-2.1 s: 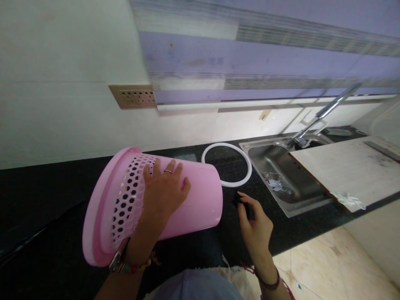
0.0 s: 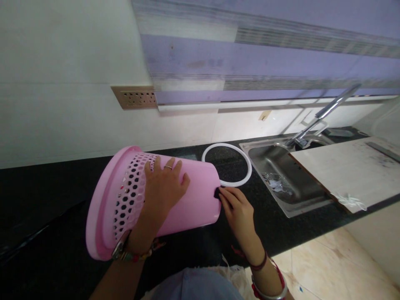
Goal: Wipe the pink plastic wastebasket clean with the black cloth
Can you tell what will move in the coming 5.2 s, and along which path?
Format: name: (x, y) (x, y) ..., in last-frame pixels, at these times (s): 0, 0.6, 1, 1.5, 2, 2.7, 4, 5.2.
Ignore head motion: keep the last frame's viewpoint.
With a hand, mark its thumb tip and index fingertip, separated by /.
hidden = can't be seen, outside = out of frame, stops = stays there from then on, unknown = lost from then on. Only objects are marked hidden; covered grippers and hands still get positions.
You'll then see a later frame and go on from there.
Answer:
black cloth: (218, 193) (220, 195) (219, 190) (219, 191) (220, 203) (219, 191) (219, 201) (219, 194)

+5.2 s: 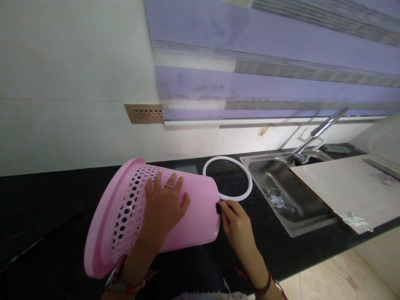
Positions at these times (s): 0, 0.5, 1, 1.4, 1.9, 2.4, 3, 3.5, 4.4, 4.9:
pink plastic wastebasket: (152, 215) (152, 214) (151, 216) (150, 213) (149, 219) (148, 220) (147, 218) (147, 216) (145, 218) (143, 216)
black cloth: (219, 208) (219, 213) (218, 206) (226, 218) (226, 218) (220, 219) (216, 208) (220, 210) (215, 215) (216, 208)
right hand: (224, 208)/(215, 200) (224, 209)/(215, 204) (223, 208)/(214, 201) (230, 218)/(222, 215) (230, 218)/(223, 214) (226, 218)/(218, 213) (221, 210)/(213, 205) (223, 208)/(215, 203) (219, 209)/(212, 206) (220, 206)/(213, 203)

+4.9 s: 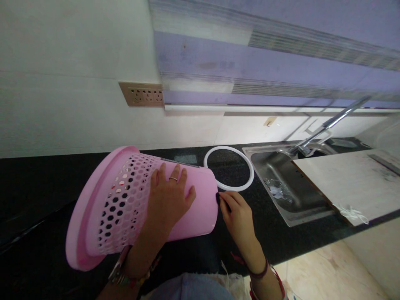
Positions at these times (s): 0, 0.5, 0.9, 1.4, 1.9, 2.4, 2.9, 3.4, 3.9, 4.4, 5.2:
black cloth: (219, 199) (216, 198) (216, 202) (216, 202) (218, 200) (215, 200) (216, 207) (216, 205) (216, 198) (216, 204) (216, 202)

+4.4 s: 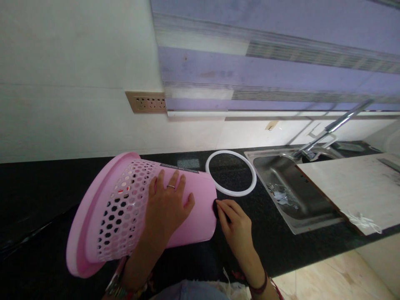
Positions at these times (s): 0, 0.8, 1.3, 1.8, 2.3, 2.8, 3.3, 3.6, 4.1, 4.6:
black cloth: (216, 208) (216, 206) (215, 196) (215, 197) (215, 207) (215, 199) (214, 191) (215, 206) (215, 194) (214, 194)
right hand: (221, 201)/(212, 198) (219, 197)/(212, 194) (219, 195)/(211, 193) (220, 196)/(212, 194) (220, 200)/(211, 197) (219, 196)/(210, 194) (219, 189)/(211, 189) (220, 200)/(212, 198) (218, 189)/(211, 188) (217, 189)/(211, 188)

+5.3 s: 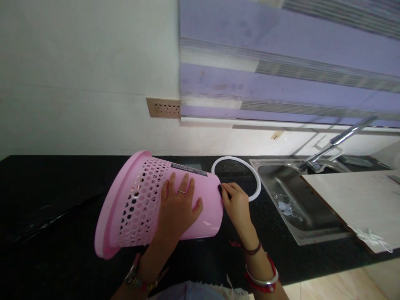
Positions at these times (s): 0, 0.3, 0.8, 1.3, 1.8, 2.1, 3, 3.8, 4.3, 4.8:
pink plastic wastebasket: (159, 204) (161, 201) (169, 195) (169, 197) (174, 195) (175, 192) (179, 192) (179, 189) (182, 182) (179, 181)
black cloth: (221, 190) (221, 192) (225, 205) (226, 194) (227, 189) (225, 207) (227, 200) (222, 183) (220, 194) (221, 194)
left hand: (198, 196)/(195, 178) (196, 200)/(195, 182) (199, 205)/(197, 187) (191, 176)/(192, 170) (195, 175)/(194, 164) (196, 170)/(194, 164) (199, 168)/(196, 163) (199, 162)/(195, 161) (199, 154)/(195, 155) (197, 155)/(194, 156)
right hand: (223, 186)/(217, 185) (224, 188)/(218, 187) (229, 203)/(222, 198) (230, 189)/(223, 188) (230, 185)/(225, 185) (228, 203)/(222, 199) (232, 198)/(226, 192) (225, 181)/(219, 178) (222, 200)/(214, 191) (224, 202)/(214, 194)

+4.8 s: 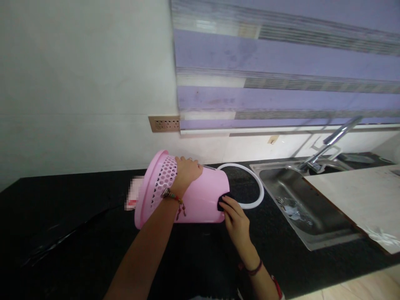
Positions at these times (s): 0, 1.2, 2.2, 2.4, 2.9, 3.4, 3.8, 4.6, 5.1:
pink plastic wastebasket: (182, 193) (177, 201) (178, 199) (178, 199) (177, 202) (178, 203) (179, 201) (182, 188) (184, 190)
black cloth: (223, 202) (227, 201) (221, 218) (226, 204) (228, 205) (228, 213) (218, 210) (218, 191) (209, 196)
left hand: (198, 165)/(194, 166) (196, 173)/(193, 171) (197, 172)/(194, 172) (197, 172)/(194, 172) (197, 175)/(193, 173) (197, 175)/(194, 174) (197, 174)/(195, 172) (183, 165)/(185, 160) (190, 162)/(189, 164)
right hand: (226, 209)/(217, 203) (233, 210)/(223, 206) (225, 232)/(214, 230) (230, 213)/(221, 208) (234, 216)/(224, 211) (232, 220)/(222, 215) (220, 220)/(209, 212) (221, 196)/(214, 186) (213, 202)/(204, 191)

